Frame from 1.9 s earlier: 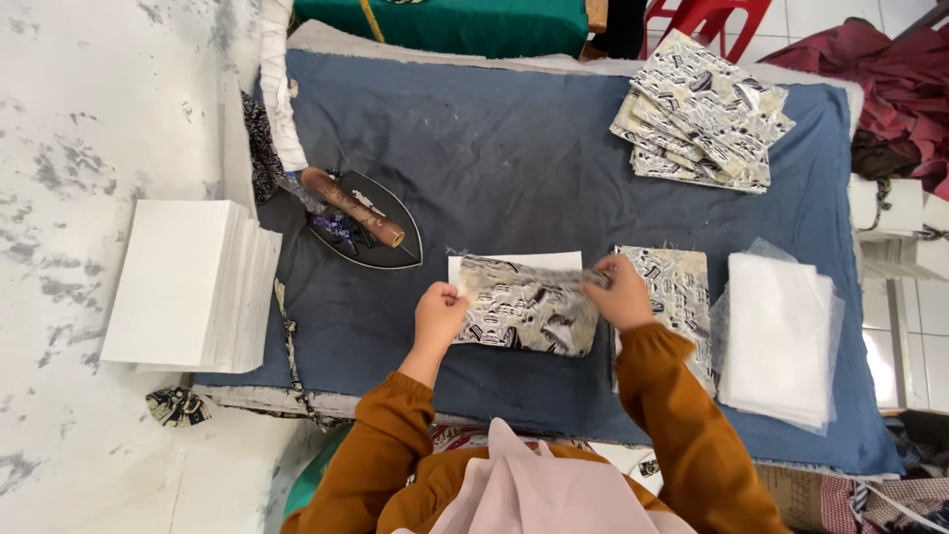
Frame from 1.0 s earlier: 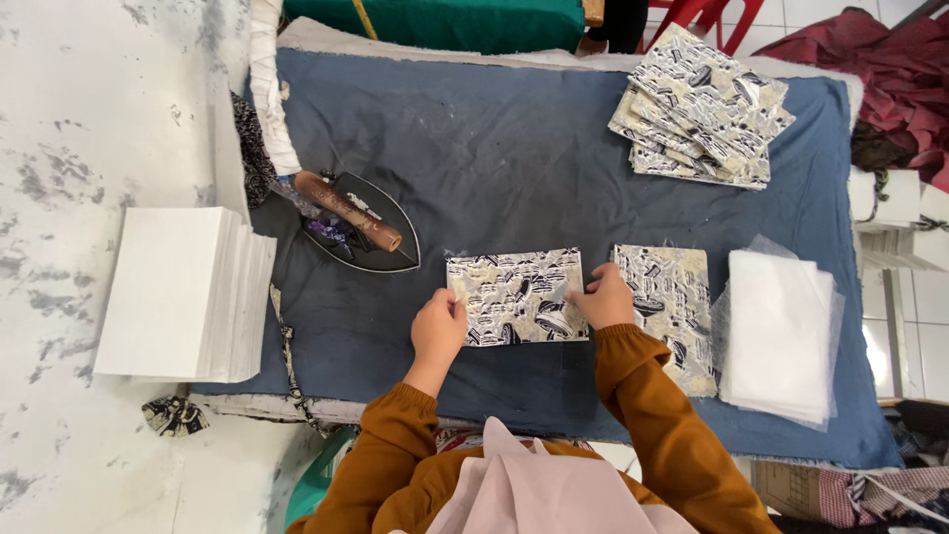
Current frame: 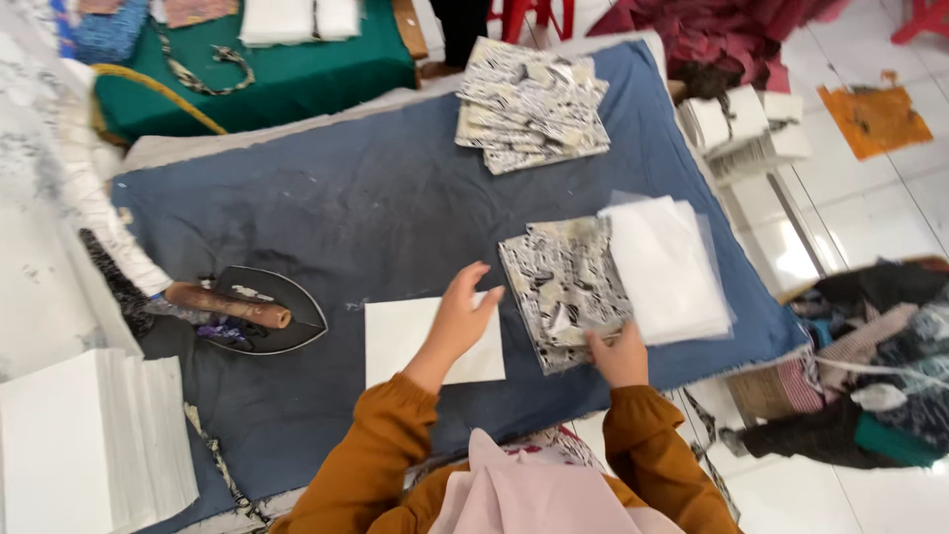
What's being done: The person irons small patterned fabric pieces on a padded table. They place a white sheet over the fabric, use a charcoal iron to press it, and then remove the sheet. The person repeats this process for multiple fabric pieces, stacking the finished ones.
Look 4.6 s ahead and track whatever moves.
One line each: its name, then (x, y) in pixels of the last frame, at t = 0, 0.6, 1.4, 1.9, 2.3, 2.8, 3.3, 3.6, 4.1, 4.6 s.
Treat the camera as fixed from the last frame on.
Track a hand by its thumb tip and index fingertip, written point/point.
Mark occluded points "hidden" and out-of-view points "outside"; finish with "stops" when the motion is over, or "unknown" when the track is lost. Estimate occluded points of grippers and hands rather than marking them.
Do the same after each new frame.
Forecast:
patterned fabric piece: (578, 282) (577, 285) (577, 285) (577, 285) (577, 285) (577, 285) (577, 285) (577, 285) (563, 288) (467, 421)
stiff white sheet: (423, 338) (423, 338) (423, 338) (406, 359) (409, 354) (400, 355) hidden hidden hidden hidden
thin translucent white sheet: (660, 270) (655, 275) (425, 406) (399, 355) (388, 354) (346, 363) (325, 361) stops
left hand: (496, 293)/(482, 269) (433, 387)/(431, 373) (394, 393)/(392, 385) (374, 332)/(369, 336) (373, 347)/(361, 351) (379, 370)/(366, 354) (410, 390)/(385, 359) (407, 391)/(378, 359) (411, 392)/(390, 359) (456, 407)/(444, 389)
right hand: (597, 334)/(610, 337) (686, 263)/(697, 272) (485, 377)/(477, 361) (465, 316)/(476, 291) (491, 343)/(515, 321) (486, 338)/(487, 307) (478, 350)/(474, 312) (530, 299)/(538, 278) (586, 246)/(597, 249) (482, 407)/(482, 375)

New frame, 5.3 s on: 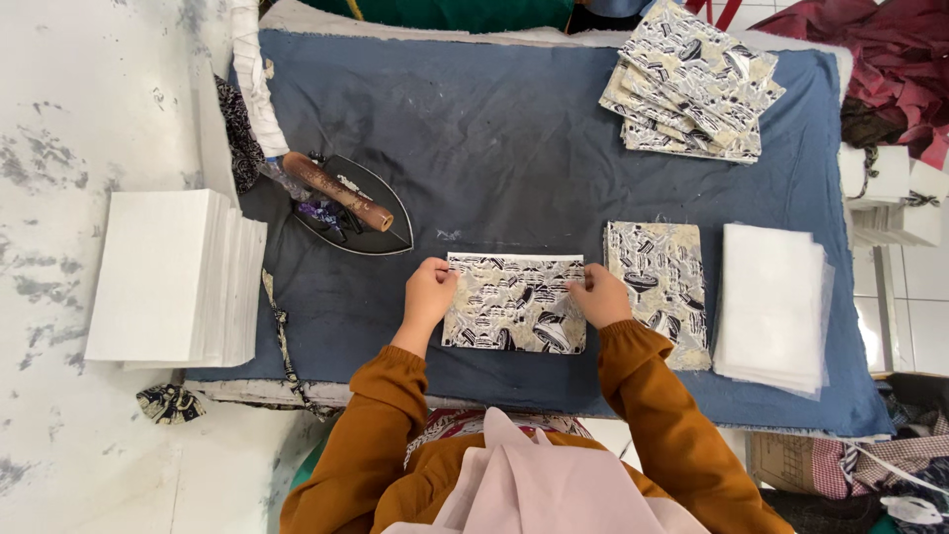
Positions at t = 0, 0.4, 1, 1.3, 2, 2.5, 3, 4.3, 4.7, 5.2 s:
patterned fabric piece: (515, 304) (516, 298) (517, 301) (513, 299) (498, 286) (498, 286) (498, 286) hidden hidden hidden
stiff white sheet: (147, 276) (147, 276) (147, 276) (147, 276) (139, 272) (280, 201) (494, 318) (514, 294) stops
left hand: (459, 272)/(448, 269) (459, 269)/(448, 268) (463, 278)/(446, 258) (515, 312)/(498, 267) (203, 303)/(154, 293) (256, 314)/(258, 287) (439, 315)/(426, 285) (460, 308)/(445, 280) (453, 325)/(443, 301) (469, 325)/(461, 305)
right hand: (569, 282)/(586, 273) (573, 277)/(589, 272) (574, 288)/(598, 266) (526, 306)/(531, 265) (625, 299)/(644, 281) (615, 286)/(596, 277) (549, 315)/(555, 305) (714, 299)/(741, 298) (747, 302)/(755, 311) (771, 299)/(766, 302)

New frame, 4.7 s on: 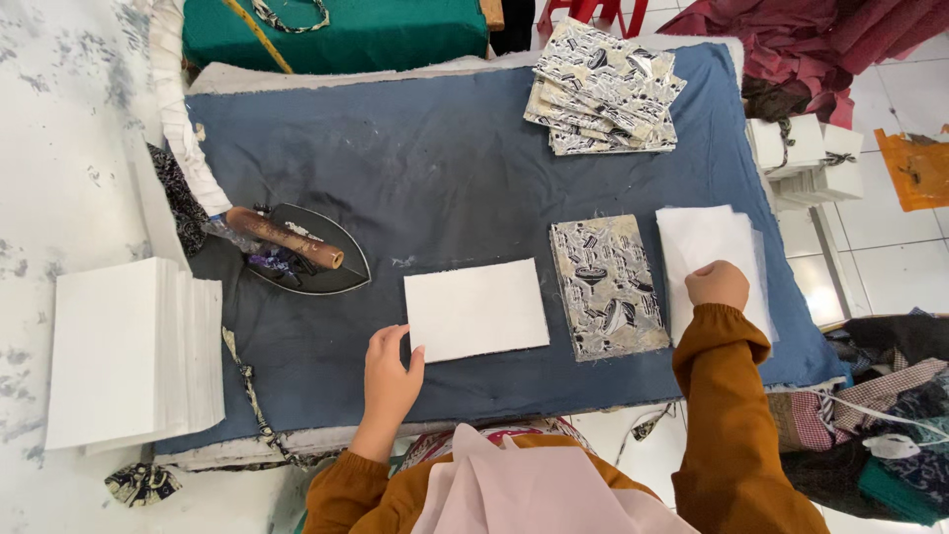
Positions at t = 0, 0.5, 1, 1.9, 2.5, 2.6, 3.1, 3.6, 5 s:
thin translucent white sheet: (712, 274) (714, 276) (714, 269) (721, 266) outside outside (619, 366) (479, 376) (464, 304)
left hand: (420, 349)/(407, 328) (436, 346)/(425, 328) (626, 318)/(635, 292) (676, 293)/(691, 273) (676, 291)/(689, 270) (680, 289)/(698, 269) (591, 384)/(575, 280) (448, 350)/(450, 333) (417, 318)/(387, 296)
right hand: (692, 275)/(701, 281) (711, 267)/(709, 271) (689, 271)/(700, 275) (723, 279)/(732, 274) outside outside (606, 320)/(600, 308) (528, 358)/(528, 334) (522, 307)/(544, 279)

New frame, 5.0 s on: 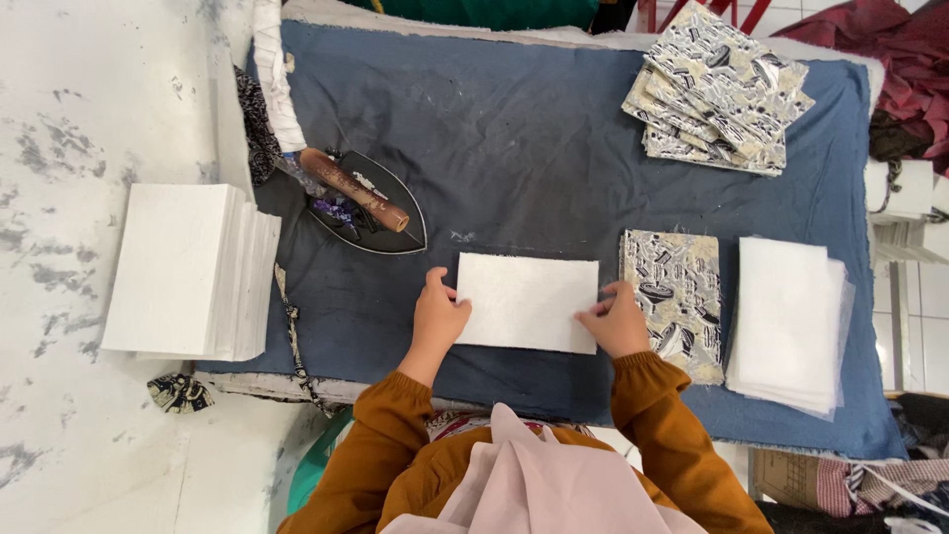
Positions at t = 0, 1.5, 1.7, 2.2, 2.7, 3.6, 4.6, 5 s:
thin translucent white sheet: (526, 303) (510, 326) (510, 326) (510, 326) (510, 326) (510, 326) hidden hidden
patterned fabric piece: (673, 303) (675, 287) (680, 290) (702, 283) (549, 373) (523, 307) (530, 306) (513, 310)
left hand: (468, 300)/(442, 270) outside outside (554, 438)/(612, 421) (536, 356)/(541, 338) (468, 286)/(459, 291) (473, 293)/(458, 277) (328, 286)/(298, 273)
right hand: (578, 315)/(609, 291) (643, 304)/(650, 308) (644, 305)/(657, 314) (674, 300)/(689, 284) (534, 392)/(553, 357) (578, 293)/(598, 278) (585, 291)/(605, 272) (523, 323)/(529, 283)

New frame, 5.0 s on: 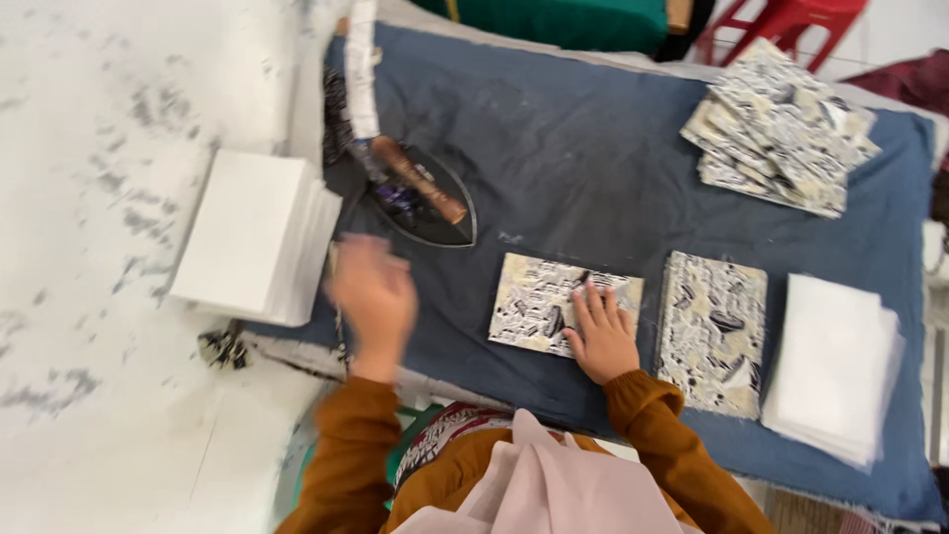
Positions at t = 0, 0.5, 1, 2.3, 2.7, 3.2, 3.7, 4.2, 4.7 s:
stiff white sheet: (239, 230) (239, 223) (462, 237) (576, 305) stops
thin translucent white sheet: (827, 363) (827, 363) (827, 363) (827, 363) (835, 368) (836, 364) (853, 362) outside (622, 376)
left hand: (393, 262)/(369, 245) (265, 267)/(249, 248) (404, 301)/(408, 284) (520, 300)/(496, 264) (514, 302)/(501, 270) (526, 304)/(521, 279) (798, 412)/(824, 377) (827, 374)/(824, 316) (563, 347)/(572, 326)
right hand: (566, 331)/(577, 293) (572, 332)/(583, 294) (623, 308)/(598, 286) (672, 322)/(698, 316) (796, 363)/(792, 366) (857, 369)/(863, 380) (839, 377)/(829, 360) outside (645, 369)/(649, 336)

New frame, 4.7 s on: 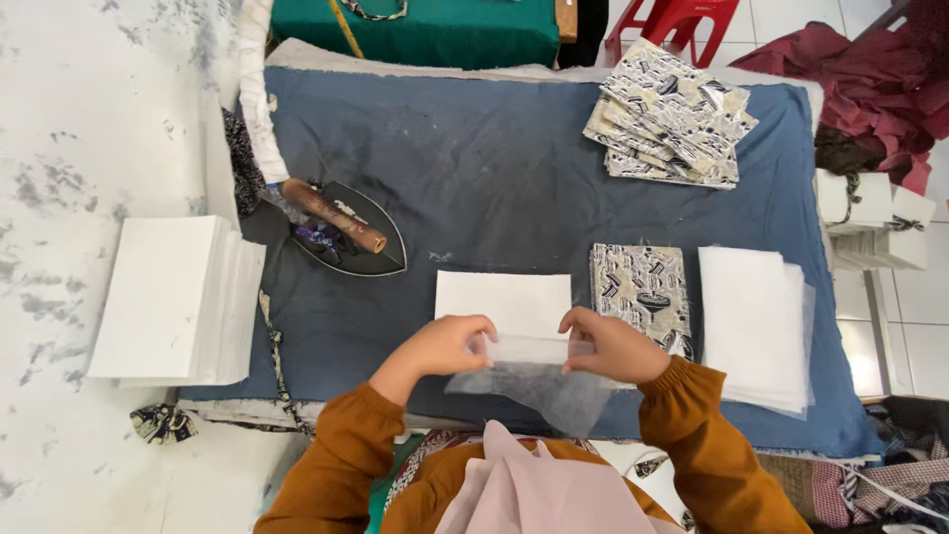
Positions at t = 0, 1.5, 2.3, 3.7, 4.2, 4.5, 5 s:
thin translucent white sheet: (531, 380) (497, 312) (502, 302) (502, 302) hidden hidden hidden
patterned fabric piece: (642, 294) (642, 294) (648, 289) (497, 360) (499, 315) stops
left hand: (488, 361)/(494, 338) (448, 305)/(424, 285) (490, 322)/(485, 307) (459, 328)/(456, 331) (444, 285)/(436, 289) (444, 285)/(435, 284) (499, 326)/(481, 284)
right hand: (566, 364)/(565, 331) (563, 297)/(591, 279) (637, 291)/(640, 301) (565, 349)/(563, 335) (556, 289)/(574, 276) (557, 289)/(573, 274) (517, 331)/(524, 286)

